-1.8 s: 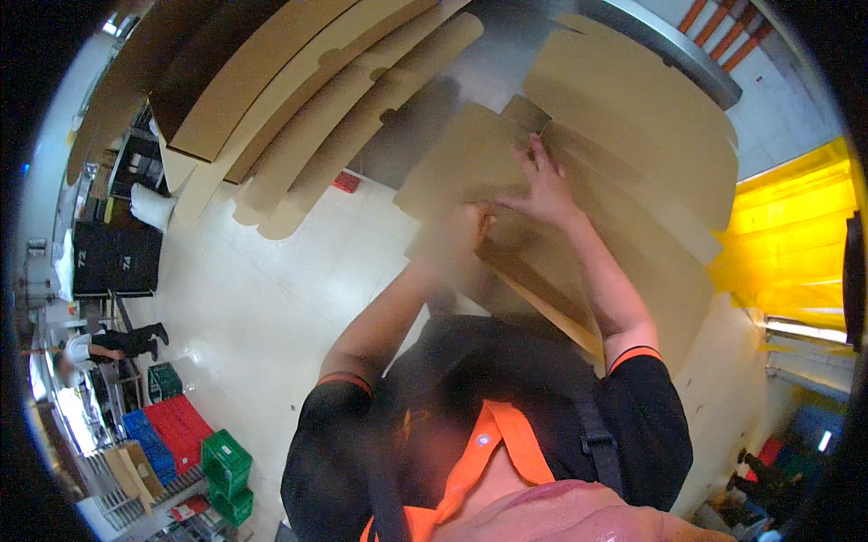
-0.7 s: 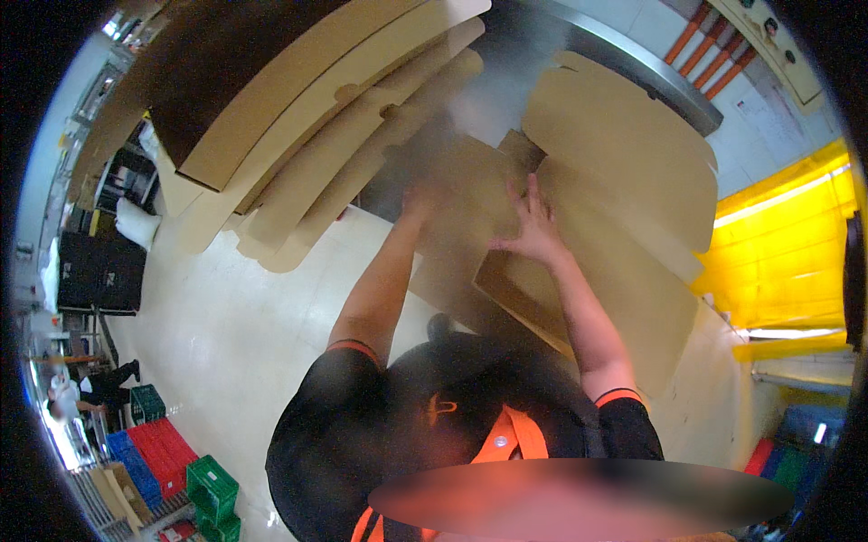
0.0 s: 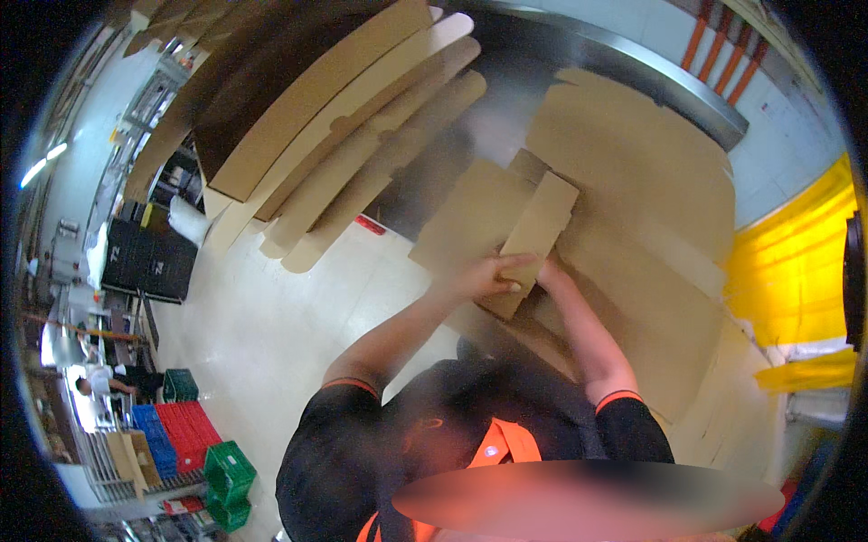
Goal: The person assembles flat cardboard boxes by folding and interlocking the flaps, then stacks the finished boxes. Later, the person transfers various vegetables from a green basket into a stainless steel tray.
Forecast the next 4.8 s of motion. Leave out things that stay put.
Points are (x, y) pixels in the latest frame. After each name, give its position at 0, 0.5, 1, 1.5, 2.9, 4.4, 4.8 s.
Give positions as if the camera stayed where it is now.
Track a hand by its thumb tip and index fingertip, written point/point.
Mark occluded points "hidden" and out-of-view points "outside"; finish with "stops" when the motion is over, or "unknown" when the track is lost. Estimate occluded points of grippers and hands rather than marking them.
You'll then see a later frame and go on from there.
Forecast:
brown cardboard pizza box: (604, 237) (598, 237) (581, 237) (570, 238) (581, 236) (581, 228) (577, 233)
left hand: (518, 288)/(534, 258) (498, 278)/(497, 276) (472, 268)/(467, 255) (439, 253)/(434, 241) (584, 378)/(621, 334) (587, 388)/(609, 350) (589, 394)/(620, 356)
right hand: (512, 268)/(520, 233) (539, 215)/(530, 186) (481, 235)/(475, 209) (517, 221)/(526, 198) (647, 312)/(648, 290) (664, 359)/(678, 358) (695, 355)/(692, 343)

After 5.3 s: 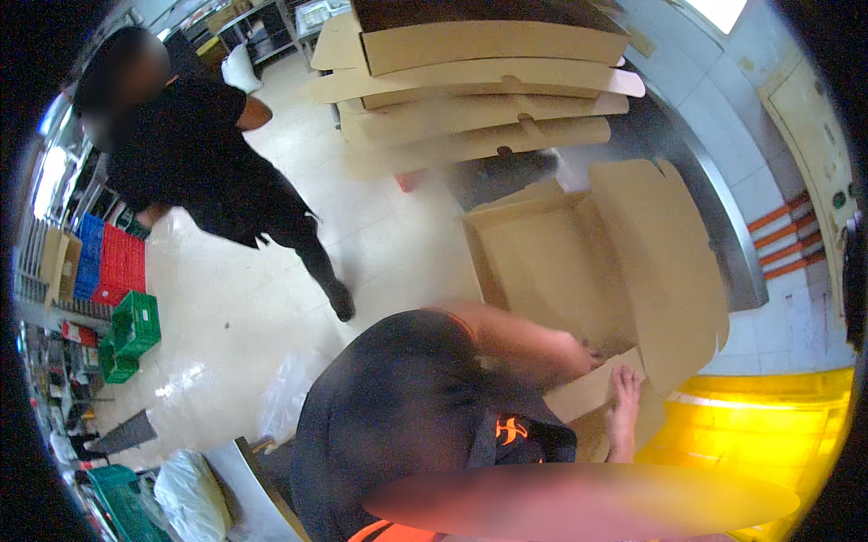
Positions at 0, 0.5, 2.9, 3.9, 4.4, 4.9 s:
brown cardboard pizza box: (597, 278) (604, 279) outside outside stops
left hand: (575, 386)/(603, 383) (566, 424)/(583, 415) unknown

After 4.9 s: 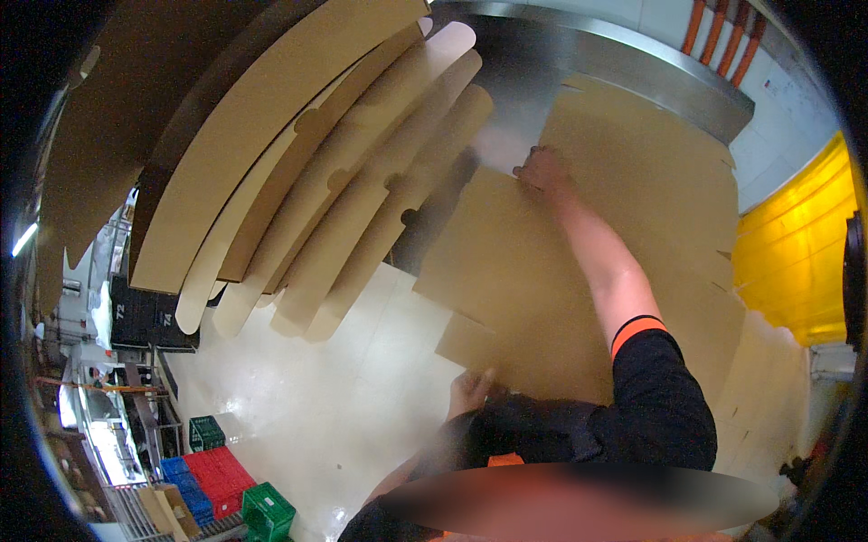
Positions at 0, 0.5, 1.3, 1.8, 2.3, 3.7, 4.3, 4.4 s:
brown cardboard pizza box: (597, 257) (625, 266) (667, 265) (682, 268) (675, 249) (703, 258) (679, 246) (679, 248)
left hand: (491, 370)/(494, 373) (505, 354)/(494, 336) (539, 300)/(539, 285) (545, 299)/(536, 297) (527, 229)/(522, 205) (608, 195)/(597, 165) (544, 297)/(543, 291) (544, 294)/(542, 288)
right hand: (518, 167)/(536, 153) (556, 185)/(565, 167) (560, 245)/(579, 198) unknown

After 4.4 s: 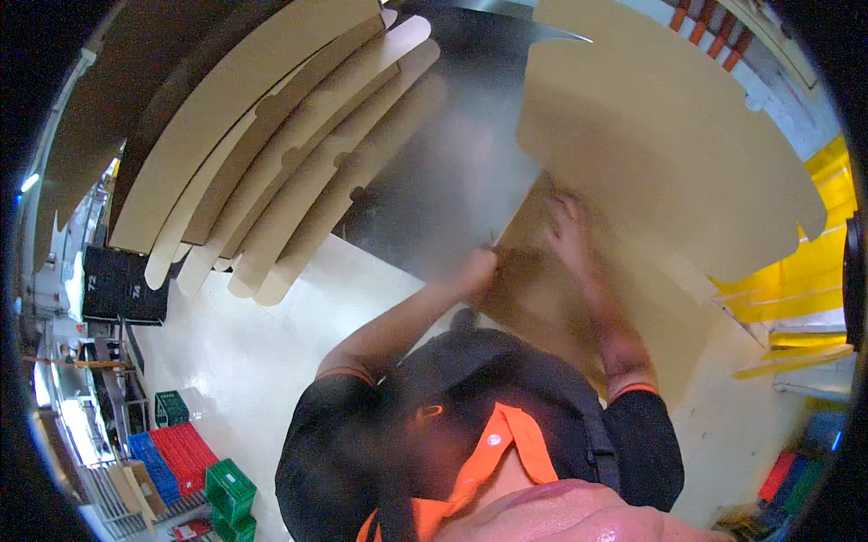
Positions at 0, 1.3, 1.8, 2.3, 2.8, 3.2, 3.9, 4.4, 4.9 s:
brown cardboard pizza box: (624, 237) (571, 205) (583, 211) (594, 220) (597, 221) (591, 223) (583, 212) stops
left hand: (492, 274)/(491, 268) (432, 247)/(433, 236) (535, 360)/(531, 332) (561, 369)/(544, 344) (553, 380)/(556, 341) (540, 367)/(541, 329) (595, 399)/(600, 379) (602, 339)/(614, 308) (609, 346)/(636, 305)
right hand: (539, 233)/(541, 203) (622, 293)/(645, 274) (566, 312)/(565, 301) (641, 352)/(647, 349) (582, 376)/(580, 371) (570, 357)/(570, 353) (655, 263)/(672, 256) (659, 255)/(655, 269) (645, 284)/(645, 275)

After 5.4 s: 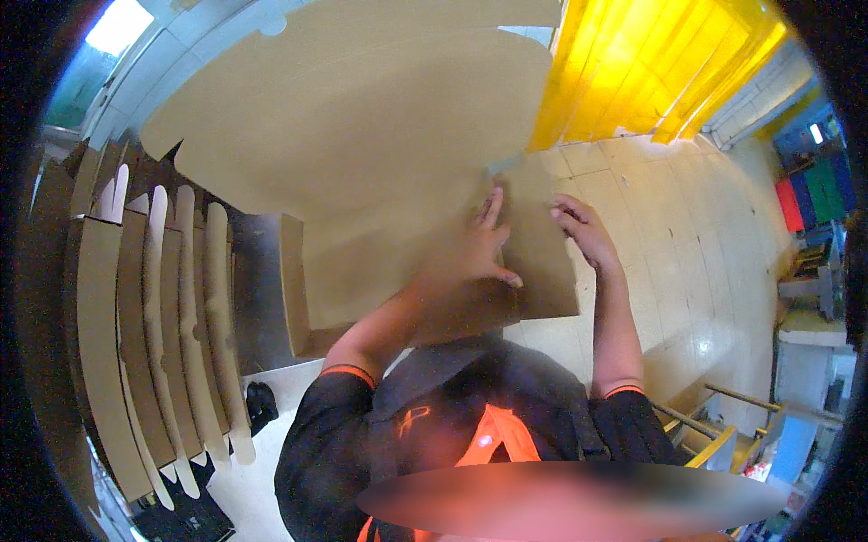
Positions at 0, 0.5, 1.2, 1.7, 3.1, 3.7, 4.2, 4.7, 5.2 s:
brown cardboard pizza box: (84, 346) (84, 346) (84, 346) (84, 346) (84, 346) (107, 352) (108, 333) (105, 343) (98, 336)
brown cardboard pizza box: (387, 196) (384, 188) (389, 159) (387, 167) (408, 186) stops
stack of folded cardboard boxes: (160, 339) (160, 339) (160, 339) (160, 339) (160, 339) (179, 336) (194, 330) (194, 343) (195, 346)
left hand: (512, 279)/(507, 214) (473, 252)/(451, 230) (527, 244)/(516, 244) (283, 31)/(250, 35) (294, 376)/(286, 364) (250, 413)/(250, 394) (260, 406)/(261, 398) (258, 406)/(260, 396) (261, 414)/(264, 404)
right hand: (550, 215)/(549, 203) (512, 217)/(481, 209) (517, 193)/(509, 178) (496, 296)/(499, 285) (386, 286)/(368, 270) (233, 201)/(254, 202) (238, 261)/(235, 265) (235, 282)/(230, 281) (248, 301)/(243, 297)

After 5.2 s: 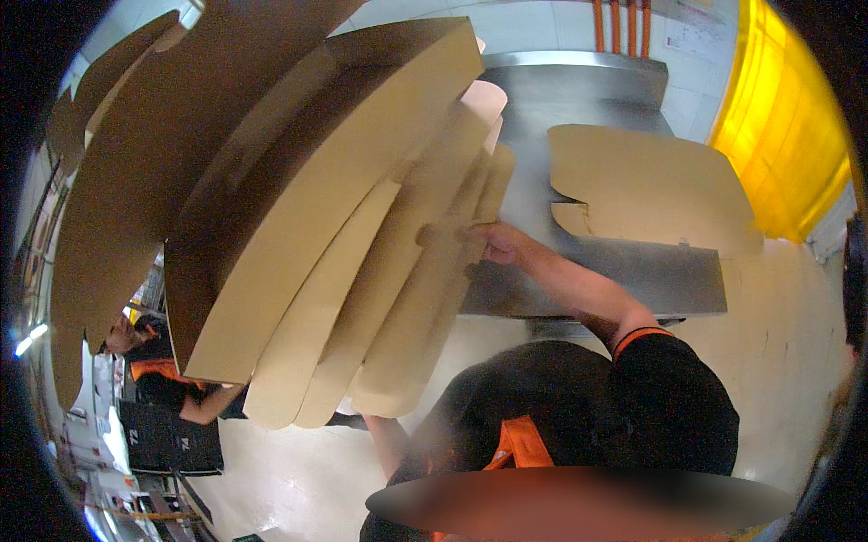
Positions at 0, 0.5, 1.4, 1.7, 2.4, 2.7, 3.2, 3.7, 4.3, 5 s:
brown cardboard pizza box: (271, 169) (218, 98) outside outside (737, 58) (709, 42) (698, 29) (689, 19) outside (635, 0)
stack of folded cardboard boxes: (366, 257) (358, 214) (595, 163) (658, 162) (663, 135) (646, 121) (615, 109) (631, 98) (655, 89) (651, 102)
left hand: (369, 372)/(374, 365) (362, 380)/(367, 369) (433, 220)/(443, 209) (500, 158)/(510, 153) (567, 205)/(586, 203) (597, 206)/(604, 199) (584, 214)/(588, 206) (599, 201)/(598, 188) (605, 238)/(609, 241) (471, 387)/(471, 380)
right hand: (458, 238)/(448, 234) (488, 221)/(474, 199) (728, 194)/(715, 185) (745, 220)/(739, 214) (715, 207)/(711, 203) (708, 189)/(699, 183) (684, 147)/(672, 140) (693, 153)/(682, 142) (709, 157)/(692, 161) (503, 273)/(501, 235)

